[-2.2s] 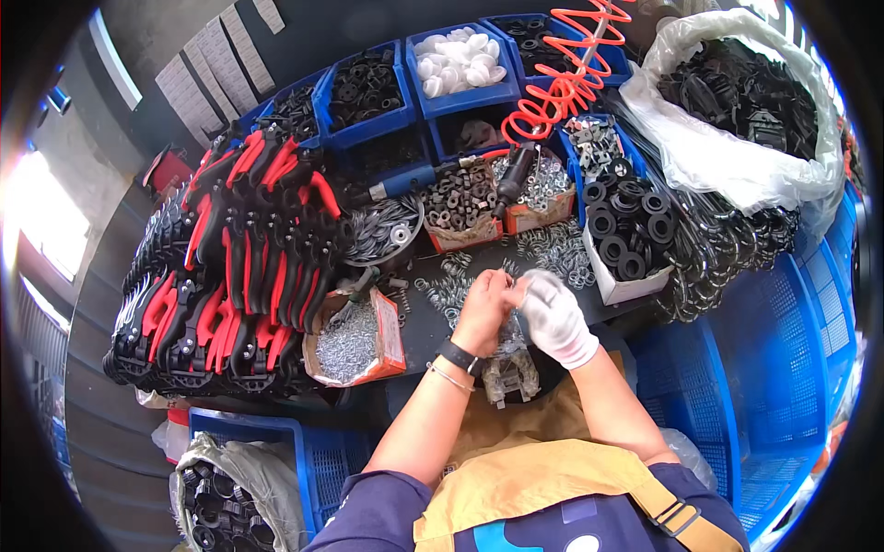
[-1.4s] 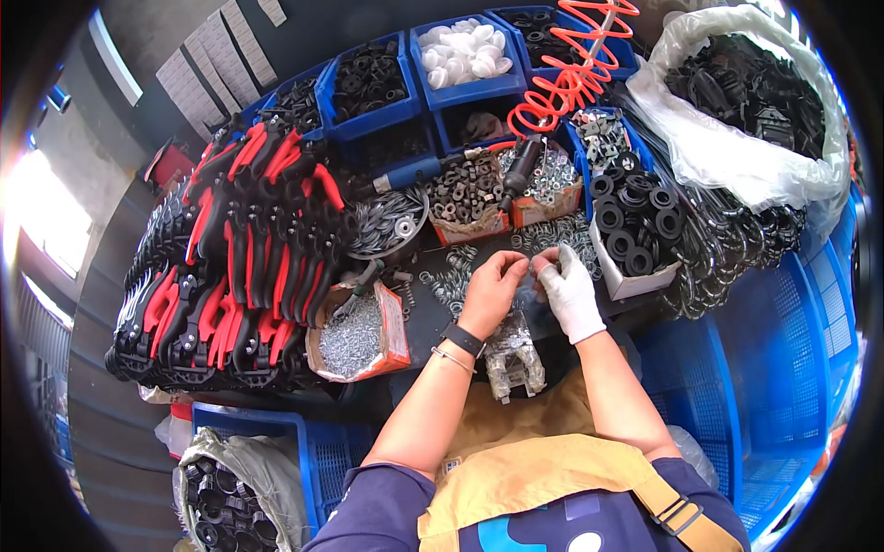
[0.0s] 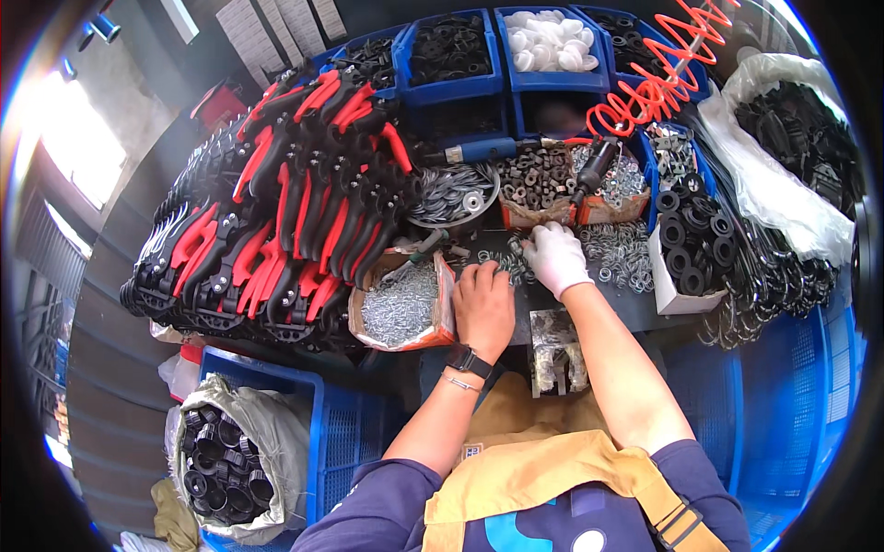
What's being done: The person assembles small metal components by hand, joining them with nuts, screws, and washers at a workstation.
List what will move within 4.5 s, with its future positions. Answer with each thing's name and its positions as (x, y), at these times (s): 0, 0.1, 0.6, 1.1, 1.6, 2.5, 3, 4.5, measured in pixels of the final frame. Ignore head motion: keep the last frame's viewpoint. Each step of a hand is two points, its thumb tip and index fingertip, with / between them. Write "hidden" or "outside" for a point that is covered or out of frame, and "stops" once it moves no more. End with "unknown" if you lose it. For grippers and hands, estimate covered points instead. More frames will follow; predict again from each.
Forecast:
tangled small metal springs: (518, 247) (528, 250) (550, 263) (535, 278) (574, 258) (569, 263) (591, 246) (574, 254)
left hand: (510, 292)/(504, 277) (503, 289)/(498, 275) (544, 269)/(542, 248) (524, 232)/(530, 260) (563, 253)/(564, 242) (567, 234)/(555, 252) (583, 252)/(584, 240) (570, 243)/(566, 241)
right hand: (529, 243)/(540, 239) (534, 248)/(544, 245) (562, 251)/(558, 251) (558, 293)/(540, 289) (585, 248)/(580, 251) (574, 291)/(569, 284) (595, 235)/(591, 235) (584, 271)/(583, 250)

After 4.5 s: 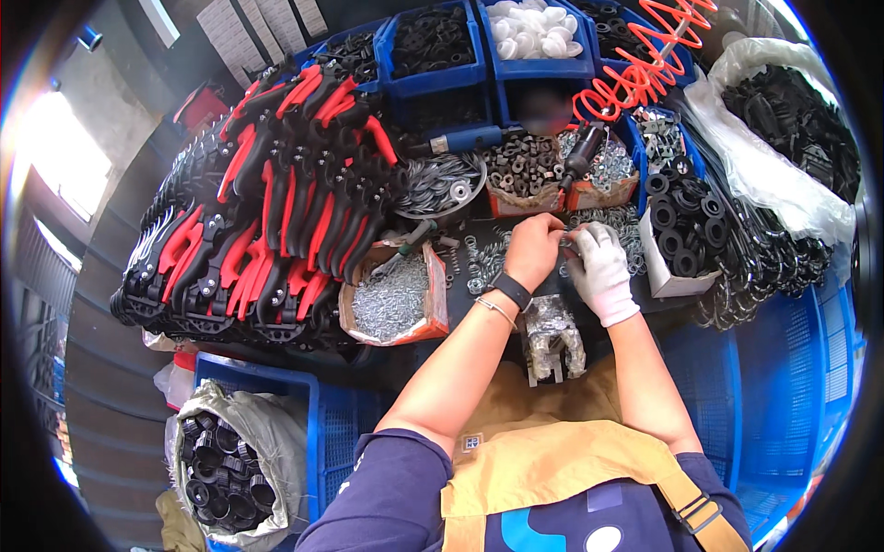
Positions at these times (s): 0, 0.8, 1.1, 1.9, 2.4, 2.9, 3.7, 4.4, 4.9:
tangled small metal springs: hidden hidden hidden (547, 241) (558, 241) (571, 242) (588, 245) hidden hidden
left hand: (560, 229)/(556, 227) (498, 251)/(509, 227) (497, 241)/(502, 223) (545, 251)/(538, 237) (554, 246)/(550, 229) (561, 237)/(560, 250) (578, 226)/(579, 246) (509, 243)/(502, 236) (532, 243)/(532, 225)
right hand: (576, 256)/(573, 235) (555, 256)/(552, 229) (532, 270)/(534, 249) (560, 234)/(559, 225) (566, 240)/(558, 240) (584, 254)/(583, 238) (604, 256)/(603, 237) (567, 268)/(563, 250) (556, 254)/(554, 240)

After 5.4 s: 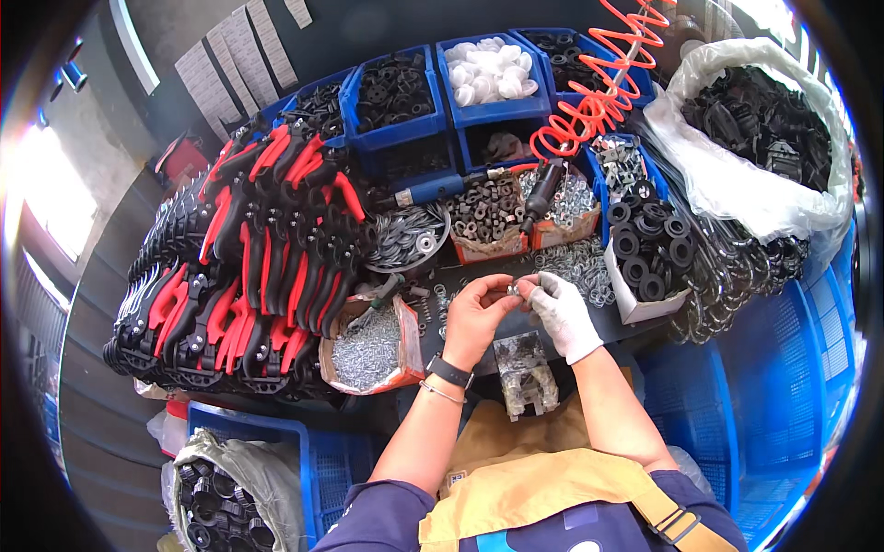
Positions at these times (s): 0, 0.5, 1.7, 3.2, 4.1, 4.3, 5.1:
tangled small metal springs: (514, 288) (509, 293) (535, 309) (547, 278) (549, 288) (557, 294) (535, 284)
left hand: (515, 299)/(510, 280) (502, 291)/(501, 292) (527, 314)/(522, 306) (540, 289)/(538, 268) (533, 264)/(530, 282) (538, 270)/(537, 284) (527, 271)/(534, 269)
right hand: (521, 283)/(518, 287) (524, 304)/(519, 290) (540, 298)/(535, 301) (563, 269)/(550, 262) (555, 300)/(546, 295) (561, 299)/(551, 283) (554, 297)/(545, 292)

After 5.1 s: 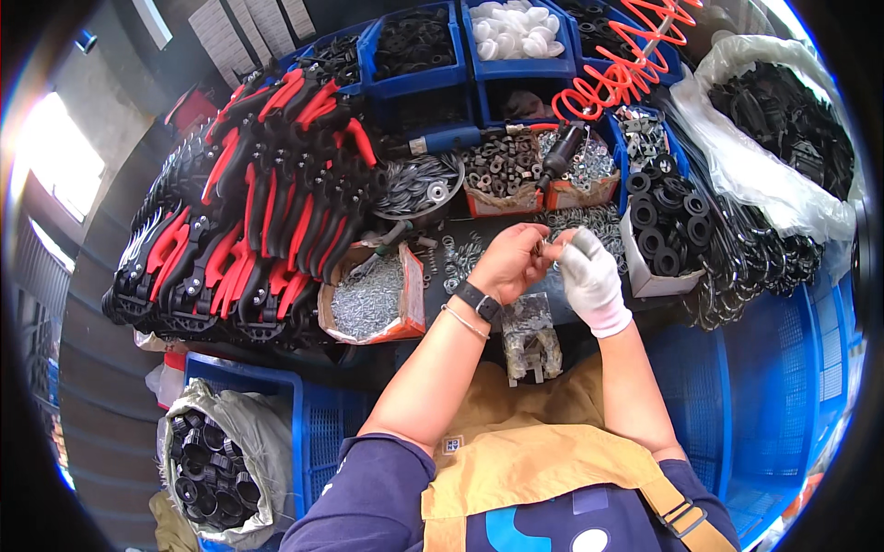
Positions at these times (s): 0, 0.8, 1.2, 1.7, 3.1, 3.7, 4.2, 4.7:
left hand: (540, 230)/(547, 230) (548, 246)/(550, 239) (550, 253)/(553, 247) (541, 251)/(541, 253) (478, 259)/(479, 240) (505, 257)/(498, 249) (531, 268)/(531, 251) (528, 266)/(525, 259)
right hand: (566, 259)/(557, 252) (560, 260)/(557, 232) (560, 263)/(551, 241) (564, 270)/(555, 244) (515, 260)/(511, 252) (532, 252)/(529, 247) (538, 243)/(544, 255) (538, 251)/(537, 258)

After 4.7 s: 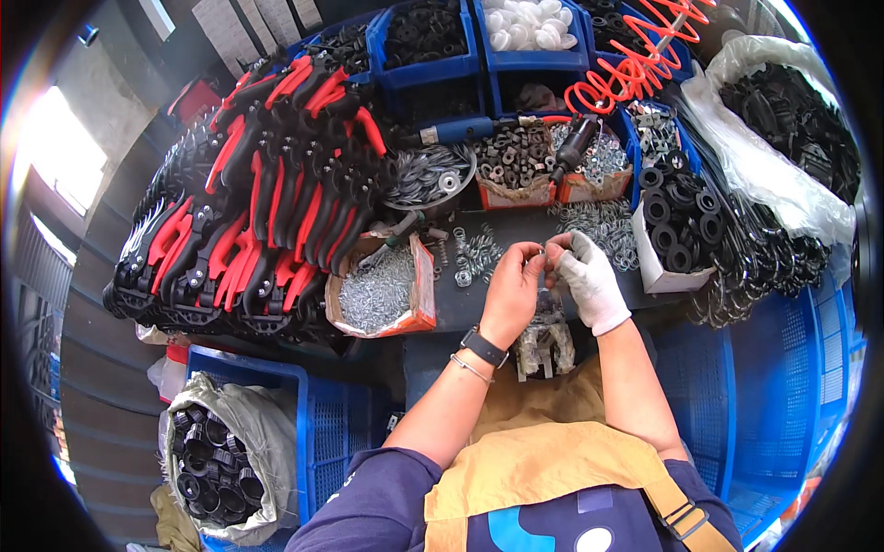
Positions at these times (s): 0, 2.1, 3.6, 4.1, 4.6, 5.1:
tangled small metal springs: (544, 257) (613, 195) (617, 209) (611, 220) (613, 205) hidden
left hand: (541, 258)/(538, 251) (615, 200)/(609, 207) (612, 205)/(607, 226) (609, 213)/(600, 235) (609, 215)/(613, 189) (468, 256)/(461, 230)
right hand: (552, 243)/(550, 250) (629, 208)/(619, 198) (624, 213)/(617, 185) (623, 225)/(607, 193) (621, 215)/(617, 186) (508, 260)/(489, 230)

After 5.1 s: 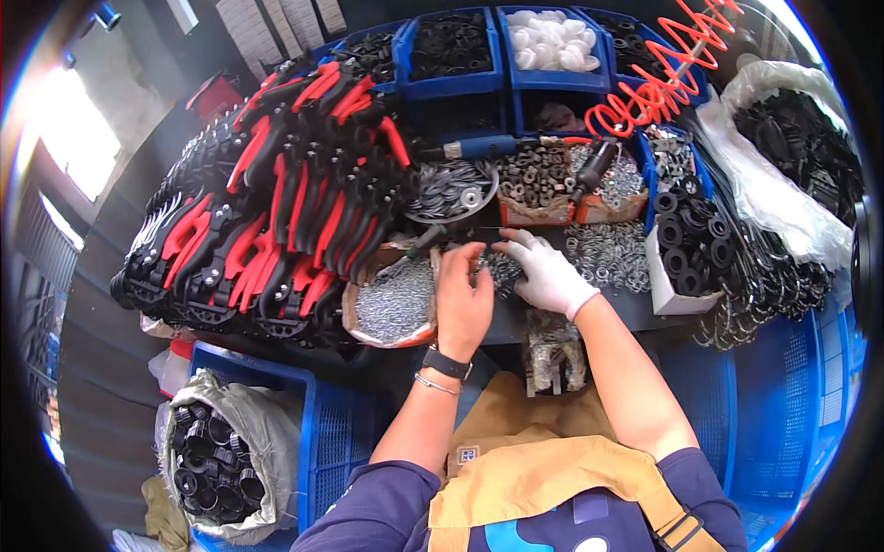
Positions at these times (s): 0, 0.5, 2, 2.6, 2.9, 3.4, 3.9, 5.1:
tangled small metal springs: (500, 269) (528, 273) (545, 283) (575, 253) (571, 271) (567, 259) (564, 271) (561, 254)
left hand: (484, 273)/(479, 247) (504, 308)/(498, 277) (531, 259)/(534, 279) (561, 265)/(558, 239) (562, 284)/(561, 268) (553, 262)/(549, 261) (558, 256)/(552, 270) (553, 231)/(540, 250)
right hand: (522, 279)/(505, 248) (536, 288)/(539, 264) (551, 305)/(543, 296) (580, 258)/(578, 249) (571, 263)/(572, 258) (566, 275)/(570, 252) (565, 280)/(556, 254) (562, 266)/(561, 258)

